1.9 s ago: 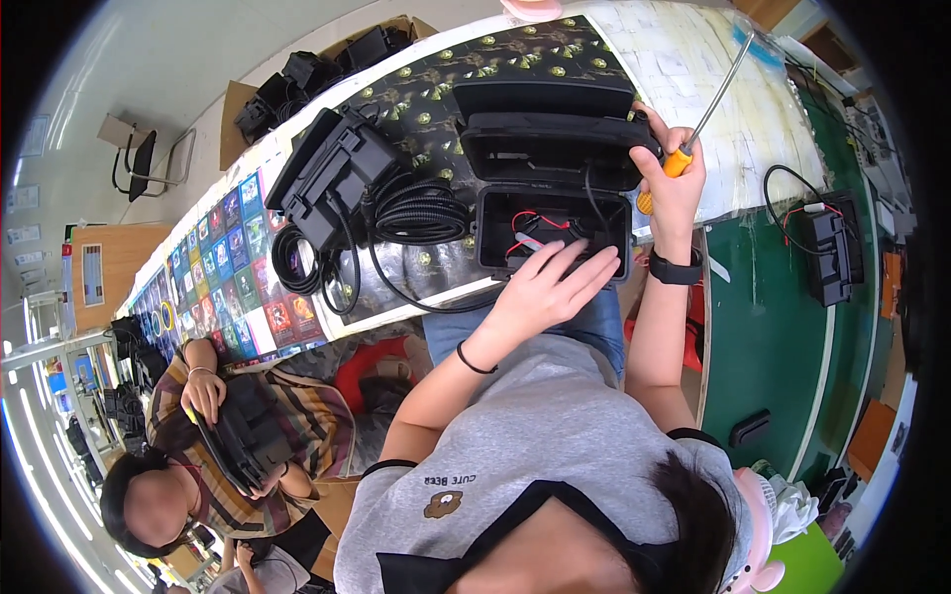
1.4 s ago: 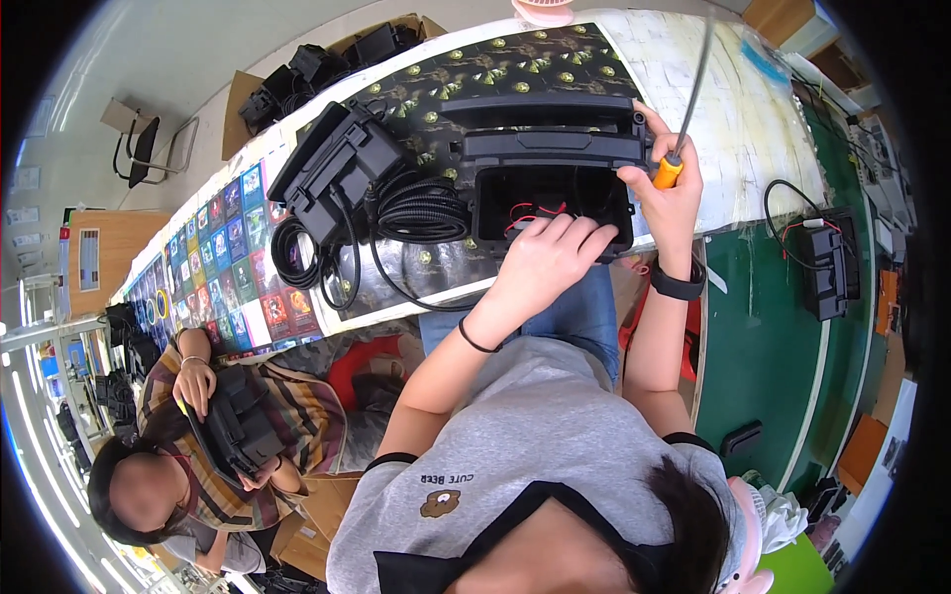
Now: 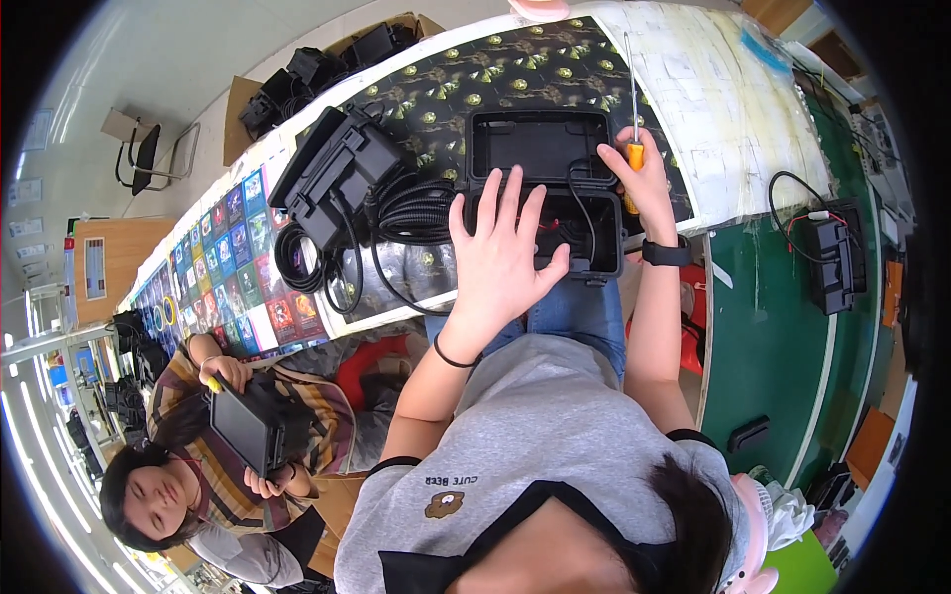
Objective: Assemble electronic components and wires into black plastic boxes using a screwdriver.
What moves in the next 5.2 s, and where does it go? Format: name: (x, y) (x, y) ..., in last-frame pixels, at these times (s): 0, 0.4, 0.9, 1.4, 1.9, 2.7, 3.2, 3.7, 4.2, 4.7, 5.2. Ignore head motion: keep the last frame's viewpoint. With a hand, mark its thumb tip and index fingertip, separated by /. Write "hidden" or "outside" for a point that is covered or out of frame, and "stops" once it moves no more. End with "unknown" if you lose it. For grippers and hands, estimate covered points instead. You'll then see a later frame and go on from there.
yellow-handled screwdriver: (635, 131) (640, 133) (647, 137) (649, 139) (649, 140) (657, 142) (670, 148) (660, 129) (660, 116) (667, 129) (665, 151)
black plastic box with solar panel: (542, 193) (542, 194) (543, 197) (542, 198) (542, 199) (542, 202) (542, 201) (538, 175) (540, 167) (540, 185) (545, 192)
left hand: (559, 248)/(537, 191) (558, 252)/(527, 186) (557, 260)/(542, 189) (560, 257)/(548, 191) (559, 258)/(557, 194) (522, 280)/(525, 265) (505, 288)/(502, 273) (575, 288)/(598, 257) (596, 266)/(599, 232) (556, 267)/(553, 264) (518, 240)/(476, 227)
right hand: (598, 146)/(616, 142) (598, 152)/(622, 149) (602, 156)/(630, 155) (603, 156)/(630, 157) (603, 159)/(631, 159) (605, 169)/(637, 163) (609, 181)/(651, 172) (603, 153)/(645, 151) (610, 138)/(644, 142) (608, 160)/(649, 160) (613, 191)/(644, 175)

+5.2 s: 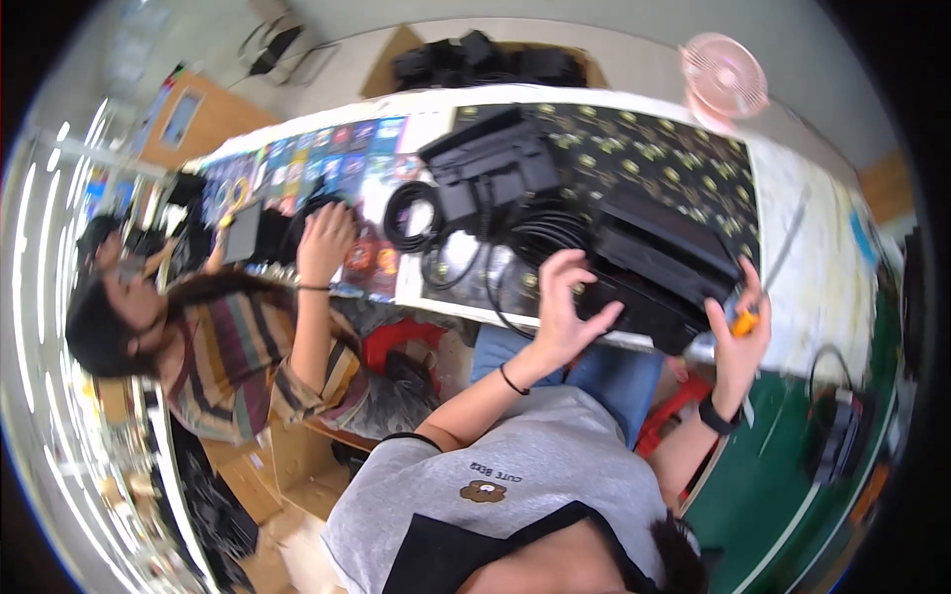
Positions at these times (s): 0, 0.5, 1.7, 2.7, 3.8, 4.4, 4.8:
yellow-handled screwdriver: (762, 290) (764, 294) (762, 294) (760, 290) (748, 298) (754, 294) (737, 286)
black plastic box with solar panel: (658, 275) (662, 264) (663, 267) (672, 269) (670, 262) (673, 255) (673, 252)
left hand: (614, 303)/(591, 274) (625, 299)/(620, 269) (626, 286)/(610, 277) (637, 288)/(619, 241) (632, 241)/(613, 198) (633, 234)/(613, 193) (633, 232)/(614, 192)
right hand: (709, 301)/(738, 301) (718, 296)/(743, 308) (717, 297)/(740, 307) (732, 291)/(739, 294) (706, 304)/(725, 302) (720, 298)/(729, 282) (712, 294)/(721, 280)

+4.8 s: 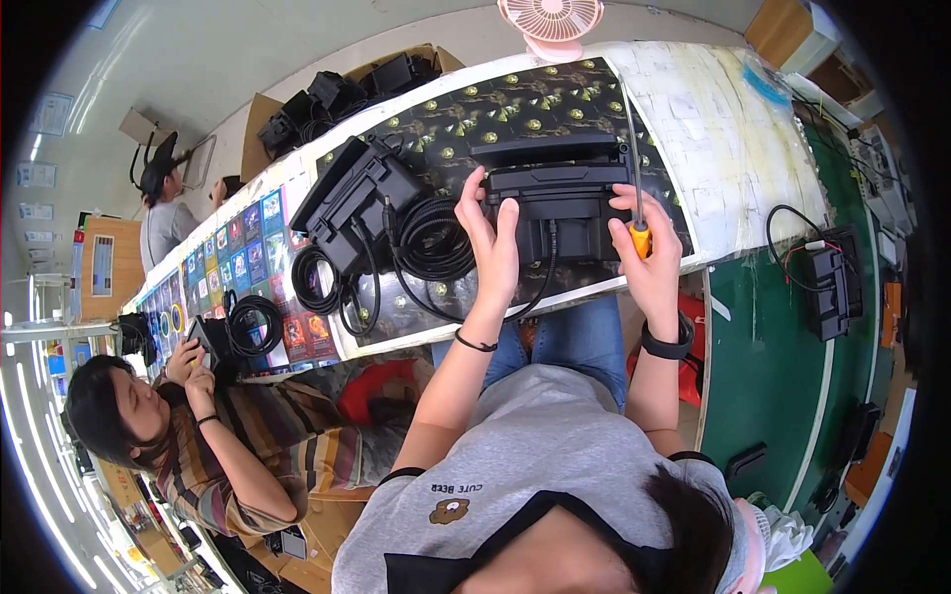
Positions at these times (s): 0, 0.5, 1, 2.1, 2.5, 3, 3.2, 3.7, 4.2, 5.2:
yellow-handled screwdriver: (637, 200) (677, 139) (610, 126) (592, 116) (591, 119) (599, 120) (610, 124) (645, 189) (605, 203) (573, 216)
black plastic box with solar panel: (557, 200) (562, 210) (554, 208) (548, 190) (561, 191) (552, 192) (543, 187) (517, 142) (515, 136) (512, 134)
left hand: (511, 200)/(478, 172) (521, 214)/(482, 179) (517, 212)/(479, 177) (509, 135)/(517, 124) (573, 175)/(554, 122) (579, 188)/(569, 133) (590, 222)/(590, 160) (533, 147)/(523, 87) (529, 137)/(514, 85) (479, 94)/(492, 100)
right hand: (615, 220)/(618, 203) (648, 151)/(652, 137) (605, 150)/(615, 134) (594, 131)/(600, 124) (592, 132)/(597, 126) (594, 132)/(599, 124) (599, 134)/(604, 127) (620, 193)/(624, 180) (595, 230)/(606, 189) (589, 257)/(580, 221)

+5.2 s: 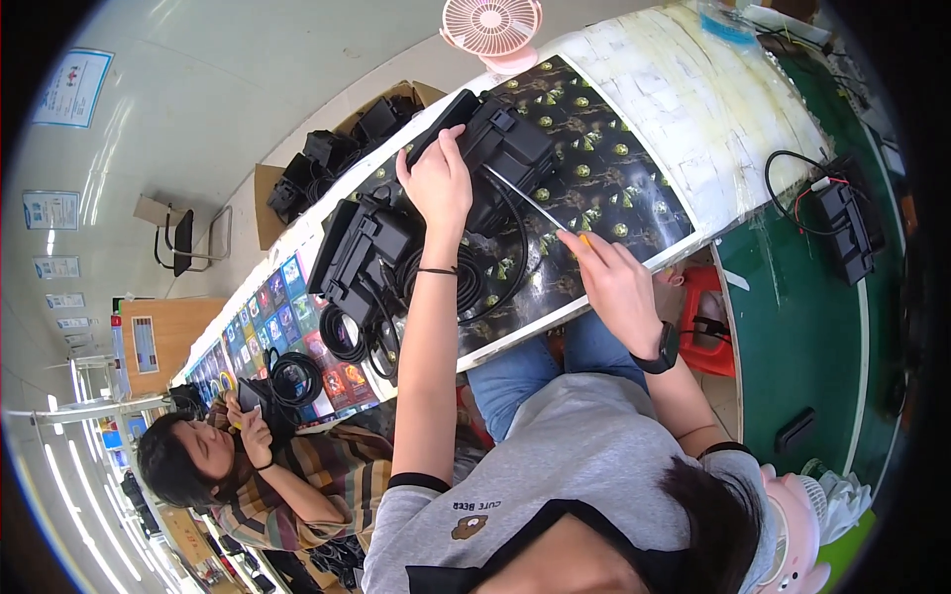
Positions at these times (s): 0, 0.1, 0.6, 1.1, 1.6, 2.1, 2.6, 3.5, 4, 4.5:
yellow-handled screwdriver: (562, 227) (562, 226) (560, 231) (558, 237) (547, 242) (542, 246) (542, 245) (541, 243) (544, 250) (661, 186)
black plastic box with solar panel: (487, 160) (487, 161) (487, 159) (487, 159) (486, 158) (486, 159) (488, 159) (486, 159) (489, 160) (511, 173)
left hand: (444, 133)/(461, 132) (445, 133)/(463, 132) (447, 134)/(463, 134) (442, 136)/(461, 135) (440, 138)/(461, 136) (441, 139)/(460, 137) (440, 138)/(462, 140) (439, 138)/(462, 141) (441, 136)/(464, 142) (487, 166)/(495, 165)
right hand: (587, 263)/(568, 231) (589, 265)/(566, 231) (582, 264)/(561, 230) (576, 261)/(559, 232) (567, 274)/(552, 247) (558, 277)/(543, 252) (562, 278)/(545, 248) (558, 275)/(544, 242) (573, 267)/(550, 249) (644, 214)/(632, 196)

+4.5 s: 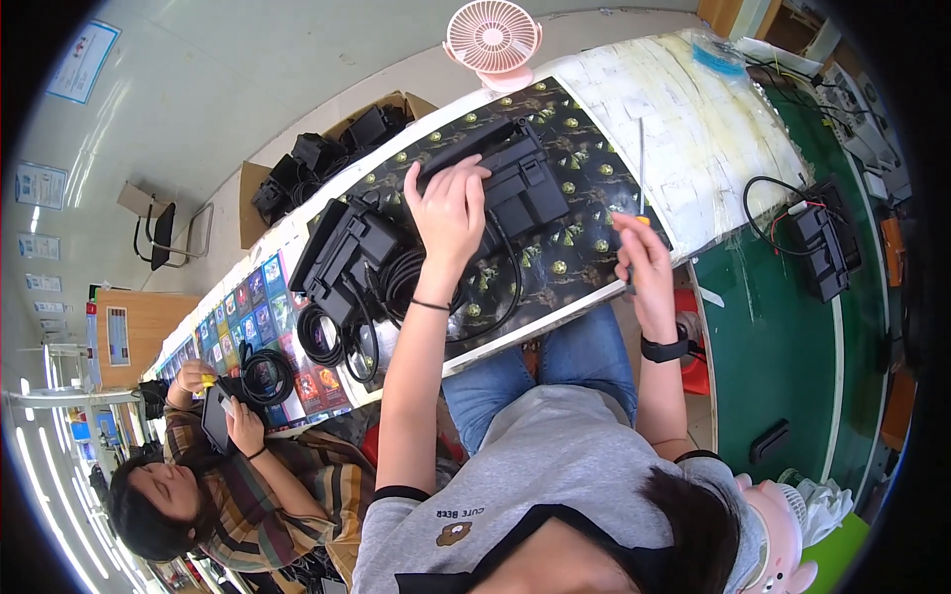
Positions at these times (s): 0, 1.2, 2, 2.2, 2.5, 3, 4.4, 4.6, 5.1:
yellow-handled screwdriver: (640, 205) (585, 221) (583, 208) (581, 201) (581, 208) (587, 221) (581, 217) (577, 207) (587, 204)
black plastic box with solar panel: (498, 186) (482, 243) (496, 238) (495, 237) (487, 233) (493, 238) (484, 240) (491, 233) (454, 187)
left hand: (476, 177)/(483, 177) (502, 299)/(507, 278) (534, 309)/(537, 292) (564, 322)/(577, 310) (593, 206)/(592, 185) (584, 210)/(584, 192) (585, 229)/(574, 180) (505, 282)/(483, 217) (445, 185)/(417, 161)
right hand: (623, 231)/(612, 214) (562, 273)/(566, 223) (567, 260)/(573, 212) (564, 263)/(570, 214) (564, 262)/(572, 227) (566, 265)/(573, 225) (569, 260)/(574, 218) (568, 258)/(575, 215) (572, 239)/(572, 212)

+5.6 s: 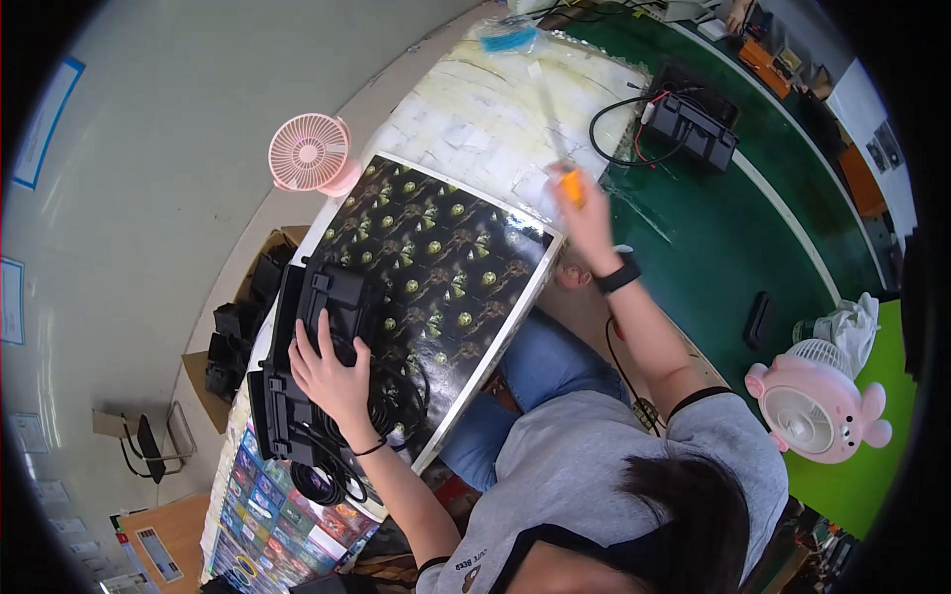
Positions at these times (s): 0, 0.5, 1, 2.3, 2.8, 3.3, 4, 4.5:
yellow-handled screwdriver: (560, 151) (713, 110) (708, 131) (505, 219) (509, 209) (508, 202) (481, 236) (482, 238)
black plastic box with solar panel: (327, 319) (311, 327) (301, 335) (297, 337) (311, 323) (272, 382) (259, 391) (259, 391)
black plastic box with solar panel: (290, 416) (290, 416) (290, 416) (290, 416) (290, 416) (248, 476) (253, 459) (253, 459)
black plastic box with solar panel: (689, 122) (689, 125) (685, 144) (451, 296) (462, 280) (461, 272) (421, 310) (425, 315)
coiled black cable: hidden hidden hidden (432, 311) (436, 304) (443, 301) (416, 337) (323, 390)
left hand: (351, 340)/(323, 311) (335, 347)/(306, 324) (340, 345)/(308, 324) (394, 334)/(387, 317) (348, 229)/(314, 251) (324, 327)/(287, 338) (402, 355)/(355, 338) (340, 415)/(302, 451)
right hand: (553, 181)/(555, 166) (711, 132)/(720, 121) (697, 167)/(702, 150) (497, 252)/(484, 233) (508, 252)/(500, 242) (514, 245)/(505, 234) (479, 288)/(476, 280) (484, 289)/(479, 282)

